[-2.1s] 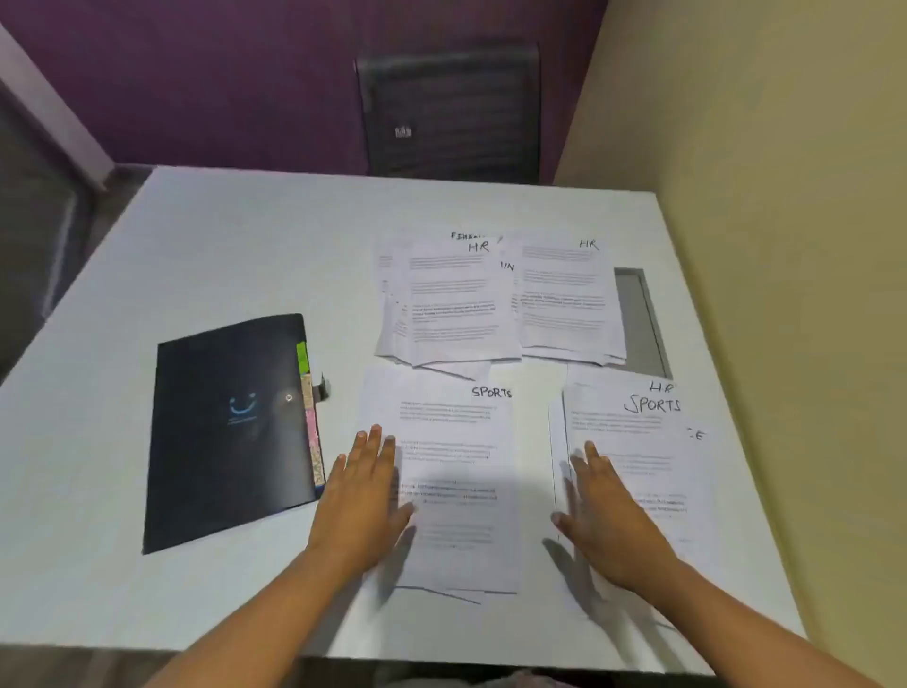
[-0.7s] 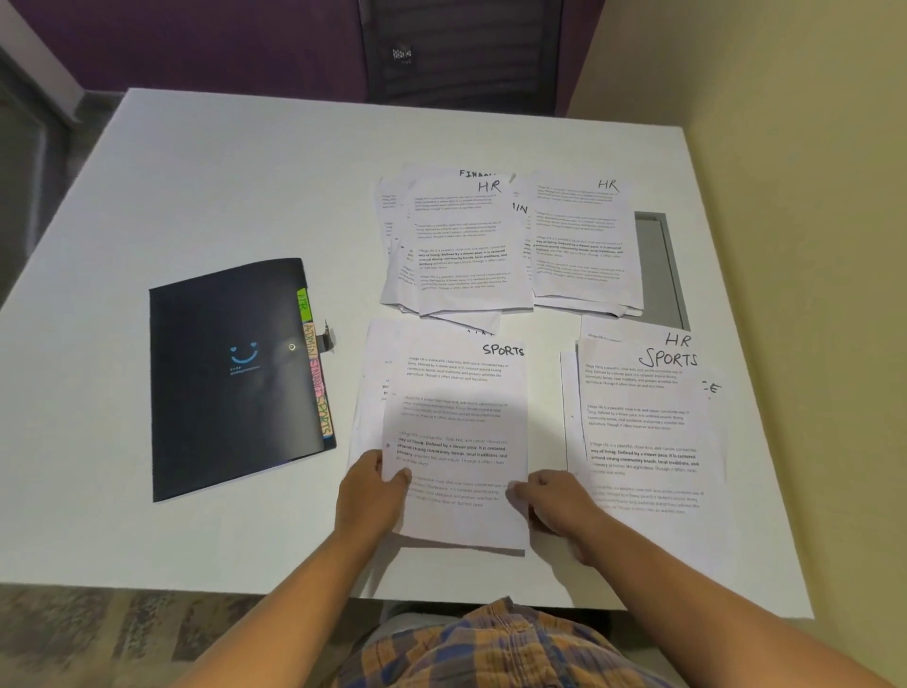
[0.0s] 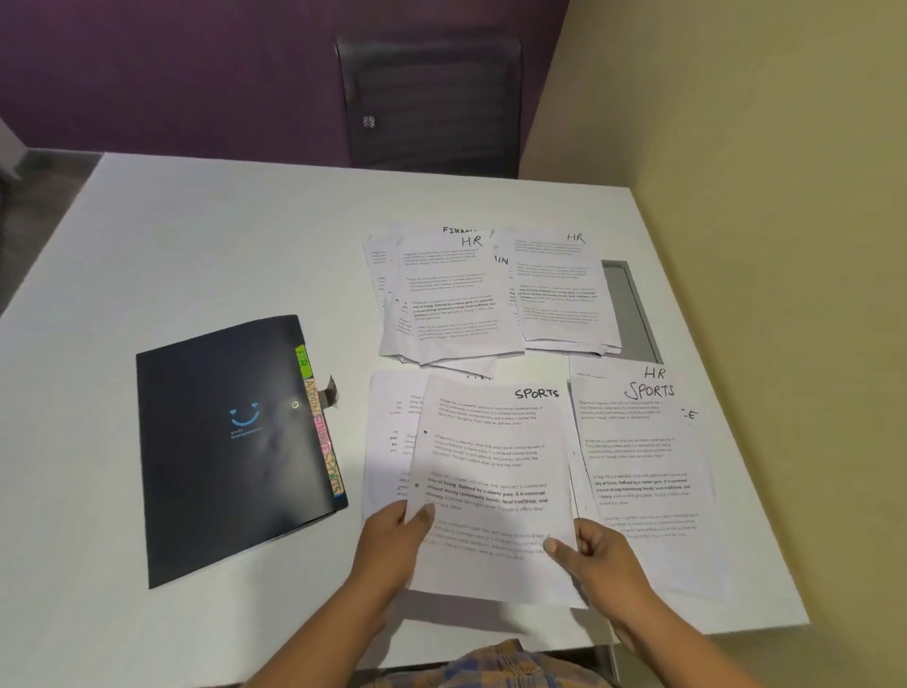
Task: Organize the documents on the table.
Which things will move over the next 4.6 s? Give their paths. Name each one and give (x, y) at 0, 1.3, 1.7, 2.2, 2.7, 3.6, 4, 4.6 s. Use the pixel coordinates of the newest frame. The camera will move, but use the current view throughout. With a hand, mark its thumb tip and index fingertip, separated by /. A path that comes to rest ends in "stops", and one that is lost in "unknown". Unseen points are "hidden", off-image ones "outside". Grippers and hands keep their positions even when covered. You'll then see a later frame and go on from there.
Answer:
sheet marked SPORTS in bold letters: (496, 485) (589, 446) (569, 455) (558, 445) (539, 430) (613, 364) (606, 405) (586, 428)
sheet marked SPORTS: (641, 479) (643, 475) (634, 476) (657, 471) (655, 423) (575, 440) (575, 447) (569, 436)
left hand: (428, 501)/(439, 505) (541, 473)/(543, 457) (519, 482)/(527, 467) (506, 472)/(517, 459) (492, 455)/(494, 438) (515, 453)/(535, 437) (532, 454)/(541, 441) (533, 437)/(541, 434)
right hand: (545, 541)/(573, 560) (700, 496)/(722, 493) (704, 500)/(719, 494) (756, 484)/(739, 477) (738, 466)/(732, 465) (631, 457)/(635, 442) (632, 458)/(642, 437) (644, 466)/(641, 466)

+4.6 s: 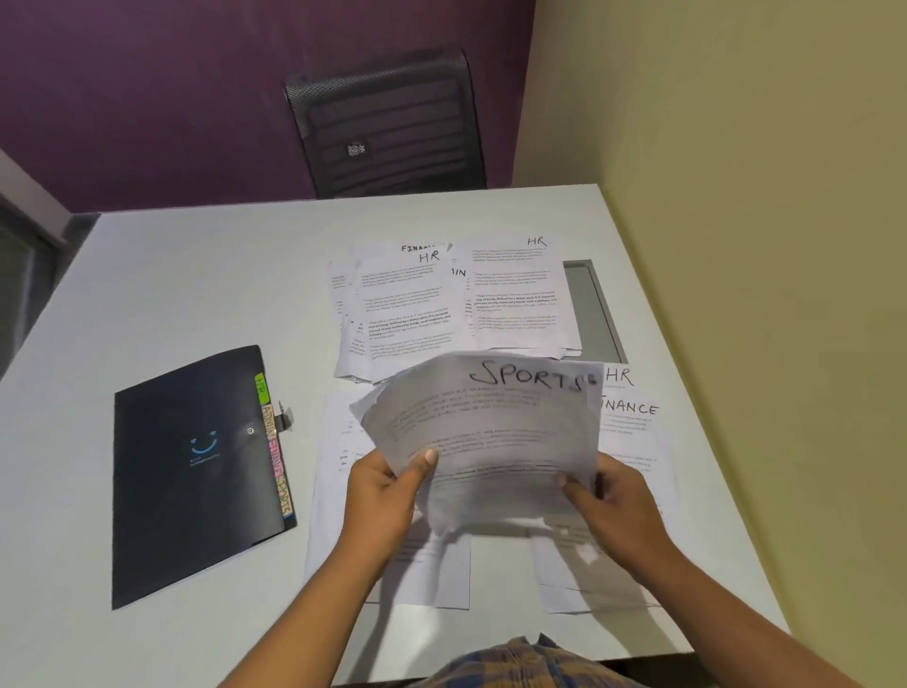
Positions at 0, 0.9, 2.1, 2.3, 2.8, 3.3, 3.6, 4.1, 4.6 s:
sheet marked SPORTS in bold letters: (489, 440) (552, 455) (544, 462) (545, 465) (545, 474) (501, 464) (445, 453) (458, 423) (456, 429)
sheet marked SPORTS: (496, 447) (550, 460) (542, 466) (543, 470) (542, 476) (499, 467) (446, 455) (463, 427) (463, 434)
paper pile topped by FINANCE sheet: (394, 499) (398, 496) (394, 511) (400, 513) (388, 489) (363, 474) (342, 448) stops
paper pile with FINANCE, ADMIN and HR sheets: (609, 489) (609, 489) (609, 489) (609, 489) (609, 489) (609, 489) (609, 489) (605, 494) (631, 479)
left hand: (431, 452)/(437, 449) (351, 496)/(348, 525) (373, 515)/(336, 503) (398, 554)/(338, 518) (332, 507)/(344, 534) (350, 465)/(347, 492) (376, 460)/(391, 462) (406, 447)/(415, 441) (415, 459)/(418, 453)
right hand: (559, 475)/(554, 475) (597, 493)/(590, 483) (596, 502)/(589, 488) (597, 502)/(589, 490) (590, 510)/(583, 498) (549, 504)/(543, 490) (498, 496)/(488, 485) (638, 502)/(676, 514) (641, 492)/(646, 492)

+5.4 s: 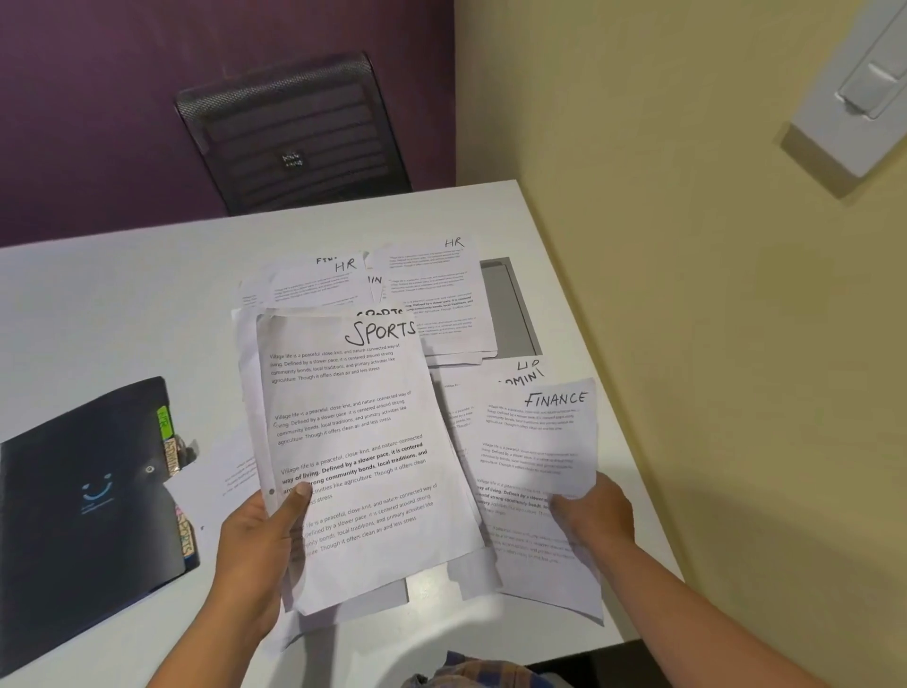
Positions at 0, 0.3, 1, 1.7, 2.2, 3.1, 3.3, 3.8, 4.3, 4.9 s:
sheet marked SPORTS in bold letters: (354, 447) (346, 449) (351, 443) (368, 471) (350, 451) (387, 383) (398, 364) stops
sheet marked SPORTS: (363, 454) (358, 456) (362, 453) (371, 474) (350, 458) (389, 386) (399, 367) stops
paper pile with FINANCE, ADMIN and HR sheets: (536, 494) (516, 498) (547, 509) (505, 495) stops
paper pile with HR, ADMIN and FINANCE sheets: (309, 287) (309, 287) (309, 287) (309, 287) (309, 287) (309, 287) (309, 287) (299, 312) (296, 308) (285, 323)
left hand: (310, 484)/(317, 477) (301, 488)/(307, 480) (307, 485)/(316, 477) (309, 504)/(328, 496) (296, 497)/(290, 519) (317, 477)/(304, 447) (312, 448)/(307, 452) (298, 352)/(256, 353) (274, 351)/(275, 340) (245, 355)/(253, 337)
right hand: (550, 502)/(561, 492) (541, 507)/(540, 499) (573, 522)/(575, 500) (427, 466)/(435, 478) (401, 473)/(398, 459) (436, 385)/(429, 381) (439, 372)/(431, 366) stops

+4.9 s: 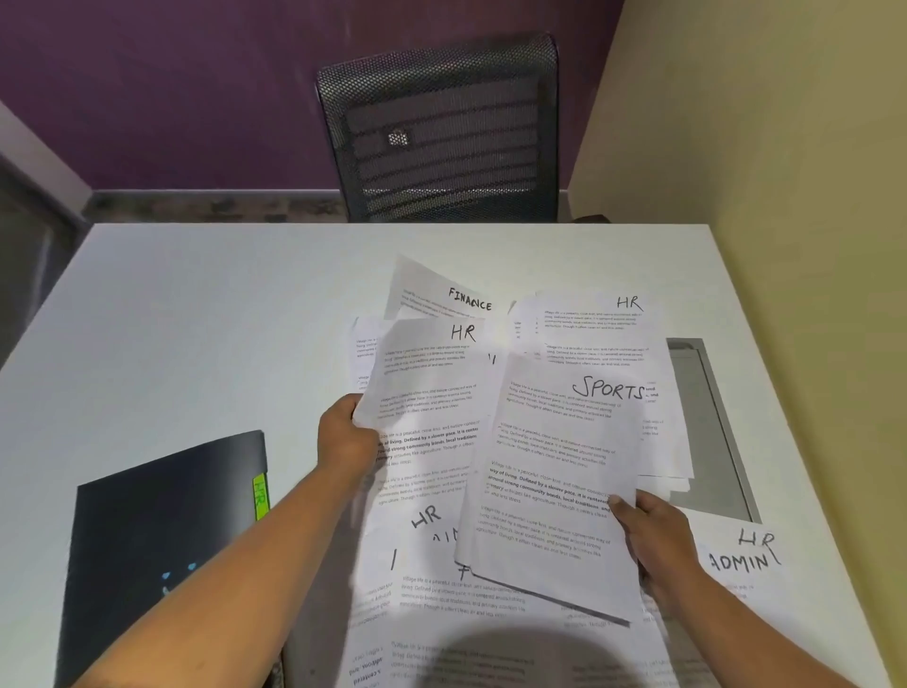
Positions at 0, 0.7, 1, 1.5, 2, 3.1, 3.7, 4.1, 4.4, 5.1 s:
sheet marked SPORTS in bold letters: (556, 475) (557, 477) (566, 473) (572, 474) (569, 474) (562, 479) (547, 484) (566, 390) (585, 423) (660, 597)
sheet marked SPORTS: (556, 479) (557, 483) (578, 492) (579, 498) (575, 498) (571, 500) (553, 500) (564, 418) (566, 475) (629, 668)
sheet marked SPORTS: hidden hidden hidden hidden hidden (341, 323) (306, 336) (515, 625) outside outside
paper pile with HR, ADMIN and FINANCE sheets: (428, 409) (410, 421) (428, 424) (427, 418) (428, 419) (411, 422) (393, 446) stops
left hand: (369, 435)/(381, 413) (334, 416)/(339, 400) (373, 431)/(360, 399) (372, 402)/(375, 405) (357, 382)/(367, 423) (318, 348)/(326, 349) (190, 328)/(205, 310) (409, 578)/(411, 561) (415, 656)/(390, 622) outside
right hand: (610, 498)/(602, 494) (611, 498)/(602, 492) (615, 510)/(606, 499) (609, 513)/(605, 497) (610, 513)/(605, 496) (611, 517)/(603, 495) (611, 511)/(602, 502) (575, 597)/(575, 568) (586, 668)/(579, 614) outside

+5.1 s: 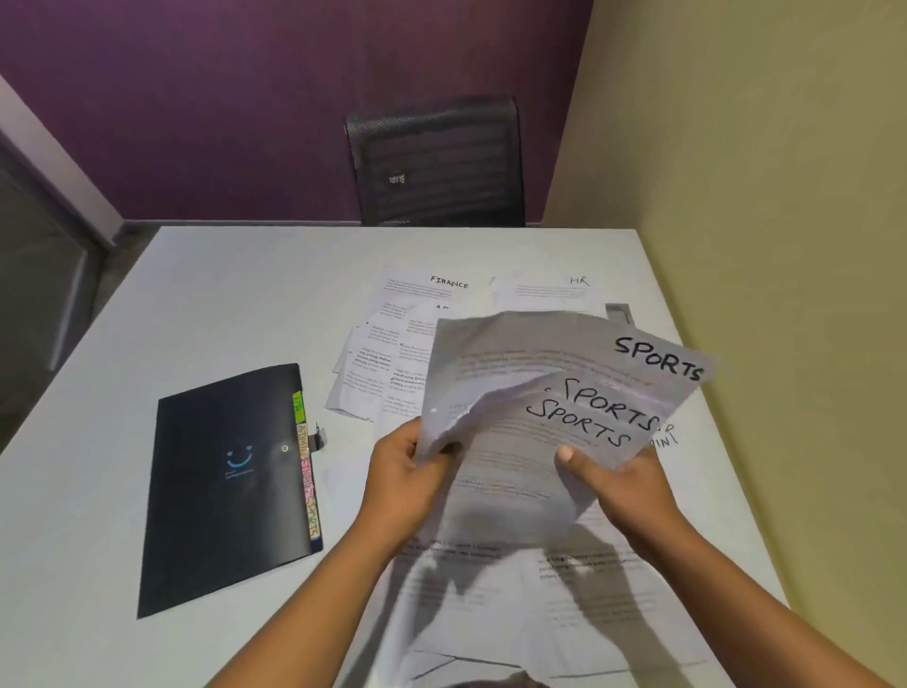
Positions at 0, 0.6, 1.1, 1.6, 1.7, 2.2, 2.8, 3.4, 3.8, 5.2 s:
sheet marked SPORTS in bold letters: (553, 362) (532, 434) (513, 420) (496, 356) (486, 345) (471, 342) (467, 346) (474, 349) (476, 349) (482, 346)
sheet marked SPORTS: (539, 404) (529, 441) (513, 423) (498, 358) (488, 347) (473, 344) (469, 348) (476, 351) (478, 351) (484, 348)
sheet marked SPORTS: (517, 468) (527, 448) (514, 426) (500, 359) (490, 349) (474, 346) (471, 349) (478, 352) (479, 351) (487, 351)
sheet marked SPORTS: hidden hidden hidden hidden hidden hidden hidden hidden (605, 321) (681, 253)
paper pile topped by HR sheet: (550, 298) (550, 298) (550, 298) (550, 298) (546, 246) (542, 269) (541, 276) (541, 285) (549, 295) (559, 316)
left hand: (456, 447)/(461, 431) (485, 457)/(477, 433) (460, 420)/(462, 424) (438, 382)/(451, 382) (435, 374)/(446, 370) (422, 371)/(433, 368) (420, 375)/(432, 371) (424, 378)/(435, 377) (425, 377)/(436, 375) (434, 378)/(443, 372)
right hand: (560, 451)/(575, 427) (542, 501)/(572, 508) (566, 420)/(554, 420) (578, 351)/(579, 363) (590, 356)/(596, 366) (571, 369)/(582, 370) (579, 365)/(581, 357) (577, 332)/(599, 336) (627, 339)/(622, 341) (737, 279)/(730, 282)

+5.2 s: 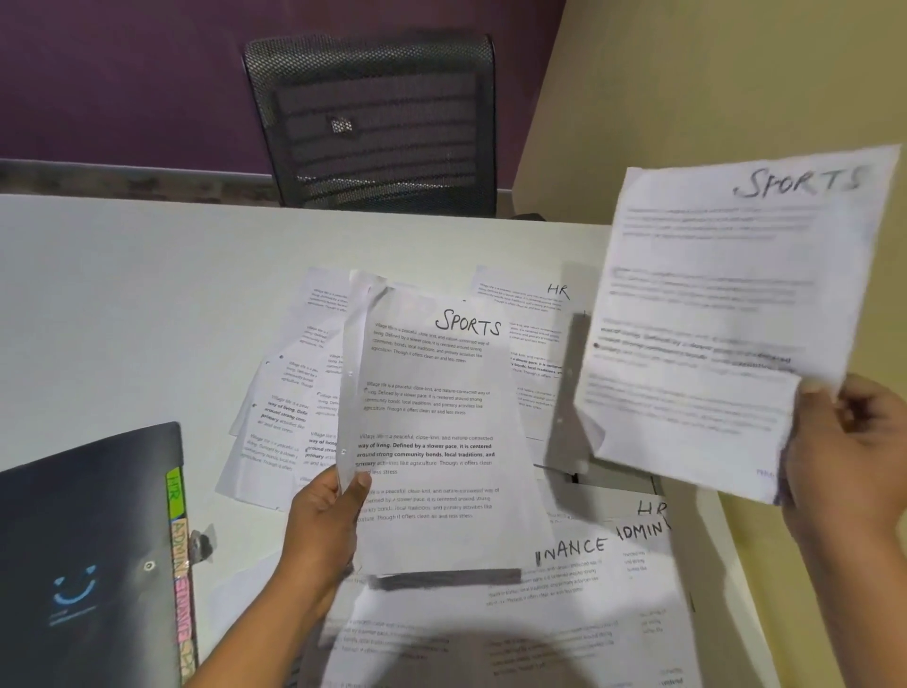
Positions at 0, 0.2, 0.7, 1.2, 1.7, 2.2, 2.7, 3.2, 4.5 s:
sheet marked SPORTS in bold letters: (437, 423) (423, 425) (443, 340) (467, 390) outside outside outside (515, 659) (478, 644)
sheet marked SPORTS: (439, 426) (433, 433) (481, 371) (510, 437) outside outside outside (515, 659) (478, 644)
sheet marked SPORTS: (444, 430) (437, 446) (486, 409) (521, 487) outside outside outside (515, 664) (478, 644)
sheet marked SPORTS: (730, 319) (593, 451) (513, 619) (506, 653) outside outside outside (515, 666) (474, 646)
left hand: (366, 476)/(380, 464) (374, 494)/(383, 477) (387, 638)/(425, 594) outside/(418, 657) outside outside outside/(419, 680) outside (372, 668)/(379, 665)
right hand: (818, 378)/(804, 378) (676, 483)/(669, 481) (585, 628)/(566, 601) (559, 662)/(575, 657) outside outside outside outside/(564, 647) (528, 677)/outside

